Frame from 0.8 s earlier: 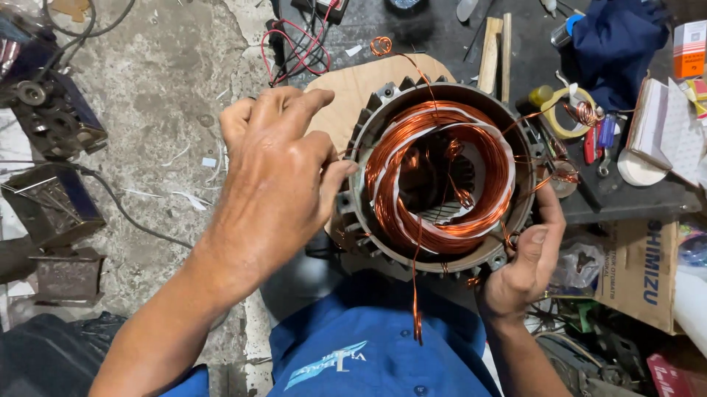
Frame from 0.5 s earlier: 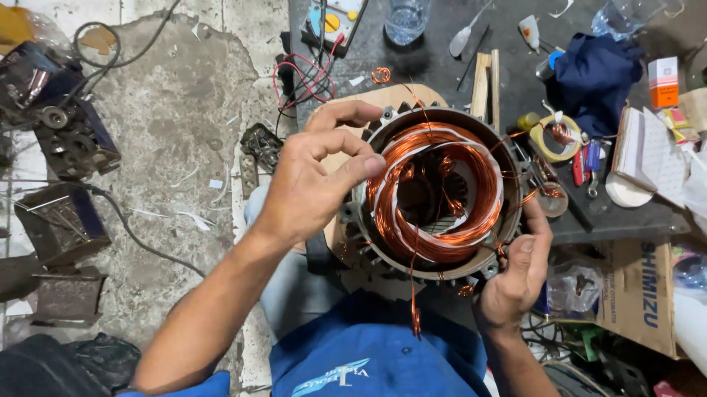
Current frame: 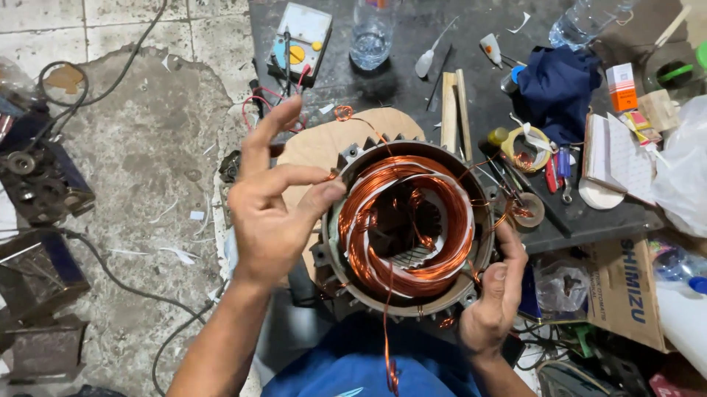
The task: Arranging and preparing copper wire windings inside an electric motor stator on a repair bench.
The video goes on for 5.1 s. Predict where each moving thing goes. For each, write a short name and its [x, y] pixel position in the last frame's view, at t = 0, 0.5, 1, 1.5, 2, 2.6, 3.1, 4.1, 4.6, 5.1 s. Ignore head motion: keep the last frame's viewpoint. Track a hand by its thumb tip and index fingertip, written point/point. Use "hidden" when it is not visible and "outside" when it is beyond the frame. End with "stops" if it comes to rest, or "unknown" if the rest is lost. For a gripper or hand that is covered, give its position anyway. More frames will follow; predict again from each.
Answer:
motor stator with copper windings: [409, 229] [408, 228] [408, 229] [408, 229] [408, 229] [408, 229] [408, 229] [409, 228] [407, 228] [418, 219]
left hand: [341, 185]/[333, 179] [306, 198]/[288, 204] [326, 213]/[294, 223] [291, 176]/[312, 191] [296, 258]/[263, 256] [286, 170]/[301, 178] [222, 206]/[234, 194] [353, 167]/[364, 187] [332, 203]/[348, 208] [316, 199]/[325, 198]
right hand: [499, 266]/[504, 224] [499, 266]/[504, 224] [521, 262]/[518, 226] [514, 286]/[537, 246] [494, 280]/[513, 257] [460, 291]/[481, 268] [505, 288]/[527, 254] [514, 279]/[496, 228] [537, 172]/[499, 153] [475, 134]/[478, 137]

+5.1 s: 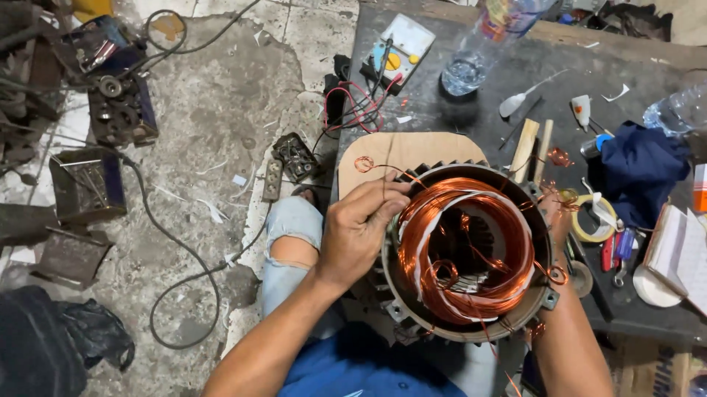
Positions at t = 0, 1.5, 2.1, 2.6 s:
motor stator with copper windings: [466, 251] [420, 254] [433, 265] [429, 265]
thin wooden stick: [541, 160] [490, 222] [588, 187] [577, 157]
left hand: [405, 200]/[411, 202] [394, 188]/[369, 207] [408, 170]/[379, 193] [406, 166]/[380, 187]
right hand: [540, 188]/[541, 192] [496, 238]/[495, 221] [453, 232]/[459, 225] [448, 232]/[461, 239]

